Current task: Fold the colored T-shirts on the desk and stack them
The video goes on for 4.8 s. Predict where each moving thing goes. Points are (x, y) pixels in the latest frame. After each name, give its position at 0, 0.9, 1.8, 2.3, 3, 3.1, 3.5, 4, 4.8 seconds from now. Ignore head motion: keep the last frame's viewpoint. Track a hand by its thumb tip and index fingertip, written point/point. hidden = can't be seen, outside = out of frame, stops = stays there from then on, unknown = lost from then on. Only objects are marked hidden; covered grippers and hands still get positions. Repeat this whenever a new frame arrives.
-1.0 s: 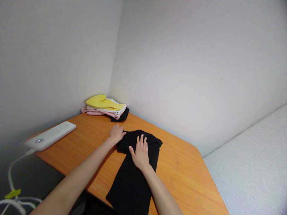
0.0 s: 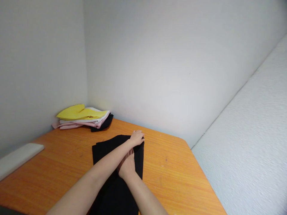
black T-shirt: (117, 176) (119, 181) (126, 174) (124, 188) (120, 209) outside (122, 194) (149, 197) (208, 200)
left hand: (146, 140)/(143, 137) (101, 139)/(100, 139) (124, 137)/(122, 140) (133, 168)/(134, 156) outside outside (106, 189)/(104, 183) (144, 177)/(136, 165) outside/(206, 201)
right hand: (117, 157)/(120, 145) (121, 155)/(123, 142) (96, 182)/(114, 163) outside/(78, 210) outside outside (143, 189)/(145, 201) (169, 192)/(174, 193) outside/(230, 213)

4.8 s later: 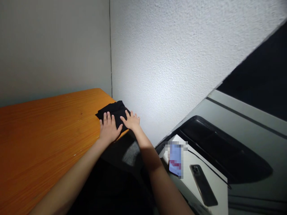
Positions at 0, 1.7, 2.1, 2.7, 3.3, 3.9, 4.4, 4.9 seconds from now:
black T-shirt: (114, 115) hidden (123, 120) stops
yellow T-shirt: hidden hidden outside outside (49, 176) (46, 192) hidden outside

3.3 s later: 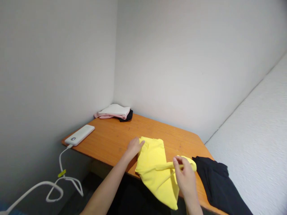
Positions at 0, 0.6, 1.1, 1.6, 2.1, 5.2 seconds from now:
yellow T-shirt: (159, 170) (163, 178) (158, 171) (129, 184) (153, 151) (142, 160)
left hand: (143, 142)/(141, 143) (151, 173)/(145, 172) (108, 134)/(108, 129) (103, 137)/(103, 131) (135, 115)/(135, 113) unknown
right hand: (175, 162)/(175, 162) (153, 172)/(148, 167) (247, 181)/(243, 168) (179, 178)/(188, 171) (174, 130)/(175, 125) (140, 117)/(141, 118)

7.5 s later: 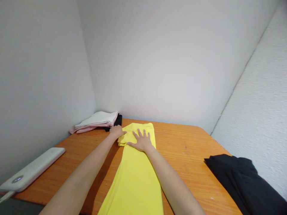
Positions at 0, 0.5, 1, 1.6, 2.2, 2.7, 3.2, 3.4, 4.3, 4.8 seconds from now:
yellow T-shirt: (137, 170) (136, 174) (136, 180) (135, 182) (131, 199) outside (126, 204) (129, 189) (280, 190) outside
left hand: (125, 131)/(121, 129) (130, 126)/(128, 127) (139, 144)/(140, 137) (138, 143)/(139, 134) outside outside unknown
right hand: (128, 143)/(133, 132) (122, 153)/(126, 145) (126, 157)/(127, 158) (122, 132)/(126, 127) outside outside (173, 199)/(152, 187) (160, 176)/(157, 171) outside outside

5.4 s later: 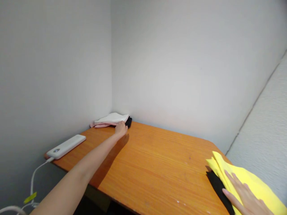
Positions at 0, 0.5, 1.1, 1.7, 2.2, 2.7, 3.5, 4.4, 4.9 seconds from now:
white T-shirt: (111, 119) (108, 117) (150, 164) (157, 169) (164, 191) outside (141, 211) (45, 212) (129, 206)
left hand: (130, 126)/(127, 123) (119, 110)/(118, 111) (140, 213)/(153, 183) (129, 176)/(125, 177) (127, 170)/(123, 171) (136, 209)/(133, 208) (98, 149)/(99, 147) (56, 98)/(56, 101) unknown

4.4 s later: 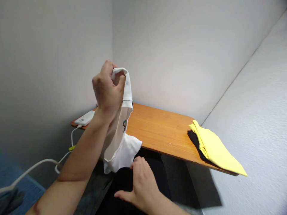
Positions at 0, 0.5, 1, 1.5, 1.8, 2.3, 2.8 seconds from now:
white T-shirt: (119, 131) (144, 143) (147, 140) (149, 137) (147, 137) (146, 135) (146, 135)
right hand: (116, 195)/(130, 169) (198, 143)/(194, 142) unknown

